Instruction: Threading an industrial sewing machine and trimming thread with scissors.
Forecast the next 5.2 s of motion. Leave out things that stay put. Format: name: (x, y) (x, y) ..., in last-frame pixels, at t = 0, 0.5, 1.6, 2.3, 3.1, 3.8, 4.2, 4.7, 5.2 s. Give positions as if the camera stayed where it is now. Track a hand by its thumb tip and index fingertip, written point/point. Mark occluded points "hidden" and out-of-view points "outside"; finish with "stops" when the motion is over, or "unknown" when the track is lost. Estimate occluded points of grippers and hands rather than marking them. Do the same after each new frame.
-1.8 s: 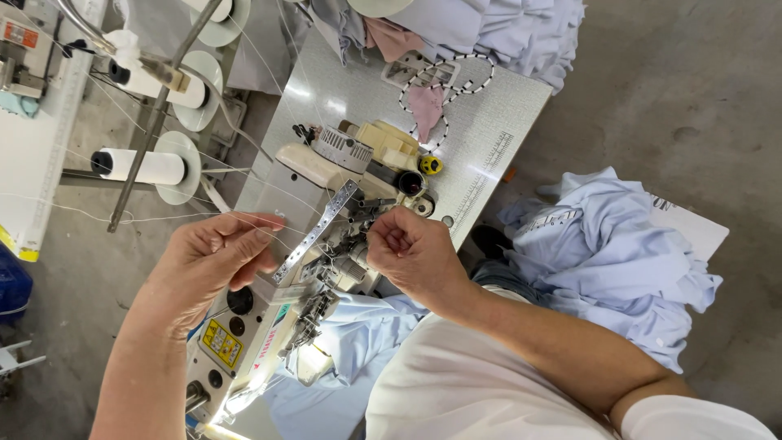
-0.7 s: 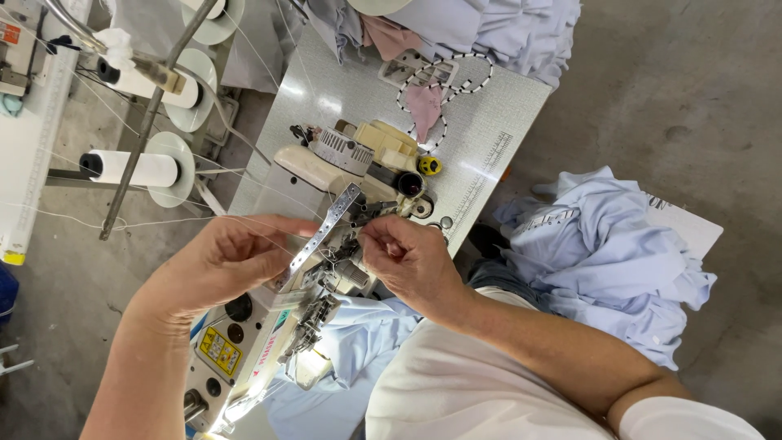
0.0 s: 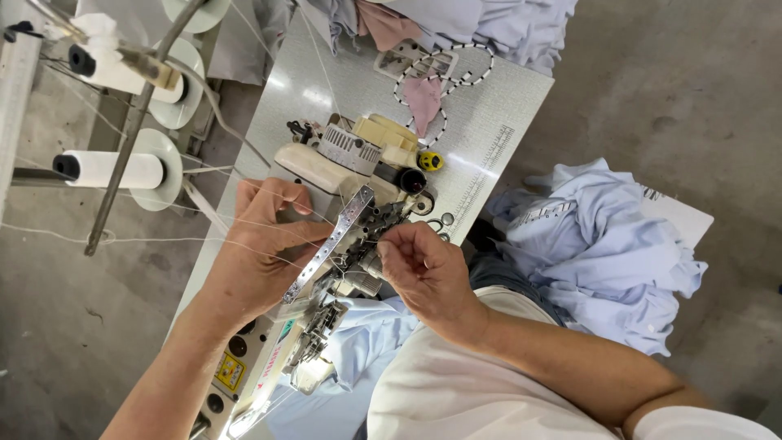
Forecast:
white sewing thread: (348, 240) (368, 239) (370, 243) (367, 240) (363, 237) (364, 241) (366, 241) (342, 232) (320, 241)
left hand: (330, 242)/(339, 234) (358, 249)/(339, 231) (365, 242)/(359, 233) (364, 239)/(358, 238) (353, 245)/(353, 230) (356, 242)/(361, 236) (360, 246)/(350, 244) (318, 229)/(324, 226) (284, 200)/(283, 196)
right hand: (383, 252)/(384, 252) (378, 253)/(381, 255) (377, 251)/(383, 260) (367, 251)/(374, 260) (378, 261)/(368, 246) (369, 252)/(368, 250) (371, 250)/(369, 251) (389, 259)/(379, 249) (368, 304)/(363, 306)

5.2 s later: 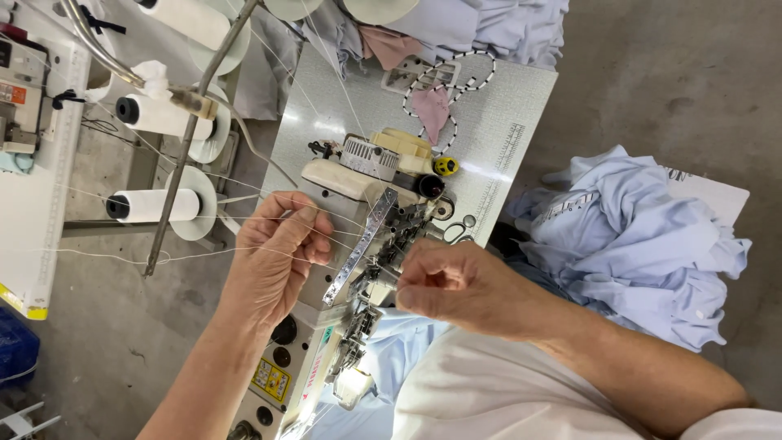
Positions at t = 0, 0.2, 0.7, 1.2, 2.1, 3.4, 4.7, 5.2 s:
white sewing thread: (348, 244) (334, 245) (296, 266) (279, 262) (246, 368) (319, 246) (389, 243) (397, 249)
left hand: (312, 211)/(311, 208) (284, 220)/(280, 215) (205, 238)/(201, 239) (207, 262)/(192, 236) (234, 375)/(202, 293) (304, 251)/(306, 251) (383, 239)/(379, 237) (393, 240)/(389, 236)
right hand: (400, 298)/(395, 303) (410, 279)/(406, 274) (418, 236)/(406, 218) (416, 240)/(398, 228) (266, 414)/(219, 362) (445, 226)/(433, 231) (411, 260)/(401, 250) (420, 262)/(405, 253)

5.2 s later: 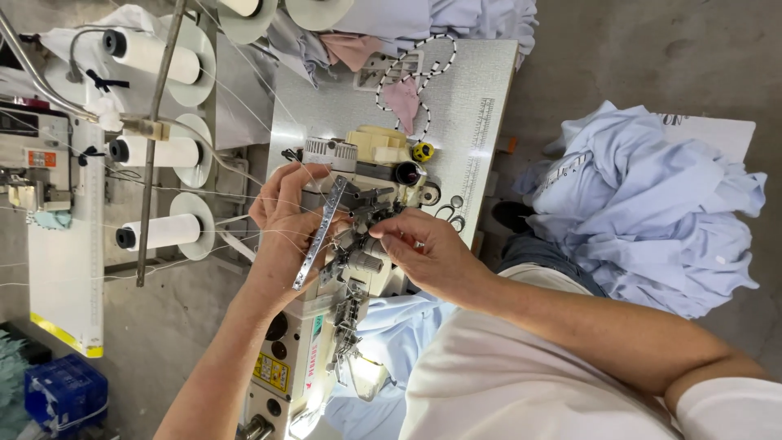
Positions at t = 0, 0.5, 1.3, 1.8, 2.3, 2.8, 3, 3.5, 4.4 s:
white sewing thread: (360, 231) (362, 229) (359, 227) (357, 227) (357, 226) (344, 222) (347, 224) (352, 226) (355, 229)
left hand: (353, 222)/(351, 220) (352, 226)/(349, 224) (343, 223)/(348, 224) (351, 226)/(352, 226) (352, 229)/(353, 229) (330, 224)/(338, 227) (339, 225)/(338, 229) stops
right hand: (385, 240)/(371, 234) (388, 243)/(375, 235) (387, 241)/(377, 233) (385, 238)/(376, 232) (380, 241)/(367, 233) (362, 246)/(347, 224) (365, 244)/(349, 223) (371, 236)/(361, 229) (374, 237)/(364, 232)

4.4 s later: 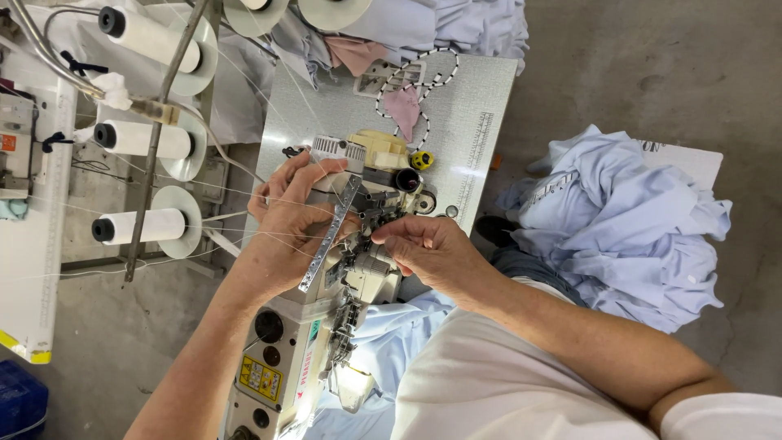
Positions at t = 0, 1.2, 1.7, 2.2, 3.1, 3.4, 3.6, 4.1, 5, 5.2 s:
white sewing thread: (365, 232) (366, 232) (371, 227) (364, 230) (375, 230) (389, 237) (400, 235) (480, 243) (509, 243) (515, 243)
left hand: (357, 227)/(361, 228) (364, 230)/(364, 228) (364, 229)/(367, 232) (365, 232)/(369, 224) (326, 225)/(338, 220) (273, 223)/(298, 211) (256, 240)/(274, 220) (218, 308)/(234, 264) (507, 297)/(518, 282) (476, 285)/(483, 272)
right hand: (382, 242)/(371, 237) (386, 247)/(373, 239) (388, 248)/(374, 234) (370, 244)/(365, 235) (437, 228)/(438, 232) (482, 204)/(484, 209) (493, 224)/(491, 206) (571, 268)/(548, 260) (591, 267)/(583, 275) (588, 199)/(574, 199)

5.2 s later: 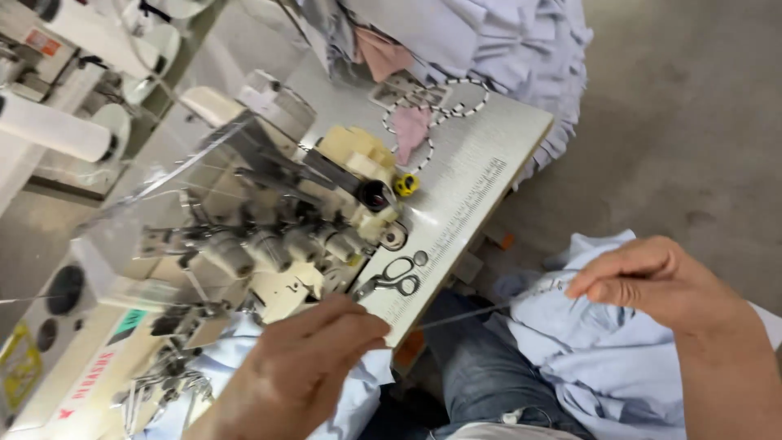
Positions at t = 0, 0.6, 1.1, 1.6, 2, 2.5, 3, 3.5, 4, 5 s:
white sewing thread: (464, 315) (266, 287) (256, 295) (234, 310) (276, 322) (274, 314) (277, 344) (263, 350) (254, 353) (310, 324)
black-handled metal scissors: (379, 282) (376, 285) (453, 288) (449, 412) (430, 406) (453, 388) (411, 365) (372, 342) stops
metal tweezers: hidden hidden hidden hidden hidden hidden hidden (386, 217) (367, 224) (362, 321)
left hand: (363, 348)/(389, 334) (360, 355)/(349, 378) (339, 346)/(329, 367) (353, 336)/(357, 340) (370, 355)/(368, 364) (349, 363)/(350, 350) (368, 396)/(375, 384) (341, 391)/(353, 382) (333, 397)/(345, 385) (330, 350)/(342, 333)
right hand: (589, 298)/(571, 293) (408, 303)/(380, 285) (482, 315)/(478, 305) outside/(405, 411) (502, 406)/(382, 407) outside/(421, 363) (416, 314)/(411, 311) (397, 223)/(395, 192) (368, 200)/(379, 201) (427, 354)/(369, 314)

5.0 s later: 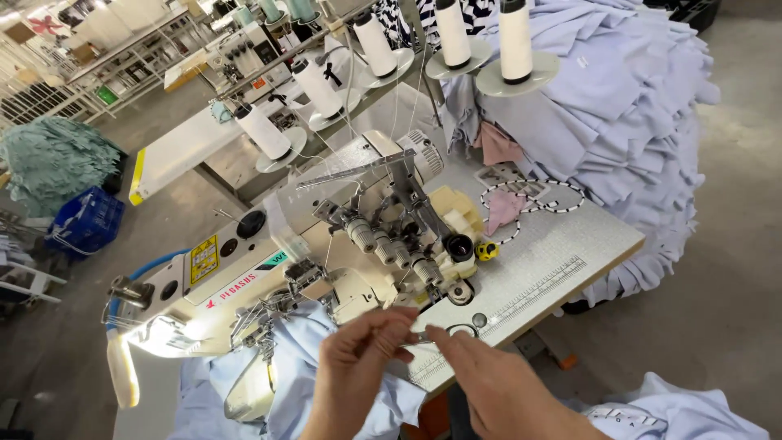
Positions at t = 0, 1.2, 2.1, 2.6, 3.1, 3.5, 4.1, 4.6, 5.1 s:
white sewing thread: (393, 303) (364, 264) (388, 293) (392, 298) (401, 287) (403, 244) (391, 217) (387, 219) (383, 220)
metal tweezers: (422, 332) hidden (407, 305) (411, 308) (438, 297) (423, 270) (409, 254) (411, 270) (403, 269)
left hand: (401, 328)/(414, 321) (384, 287)/(401, 285) (381, 297)/(397, 294) (382, 301)/(396, 294) (397, 320)/(392, 292) (357, 273)/(369, 256) (361, 217)/(374, 224) (373, 225)/(371, 232) (366, 224)/(365, 231)
right hand: (467, 386)/(431, 327) (487, 322)/(447, 272) (442, 313)/(419, 293) (434, 315)/(418, 296) (451, 310)/(441, 293) (426, 290)/(419, 294) (408, 258)/(406, 265) (406, 263)/(404, 273) (402, 265)/(400, 271)

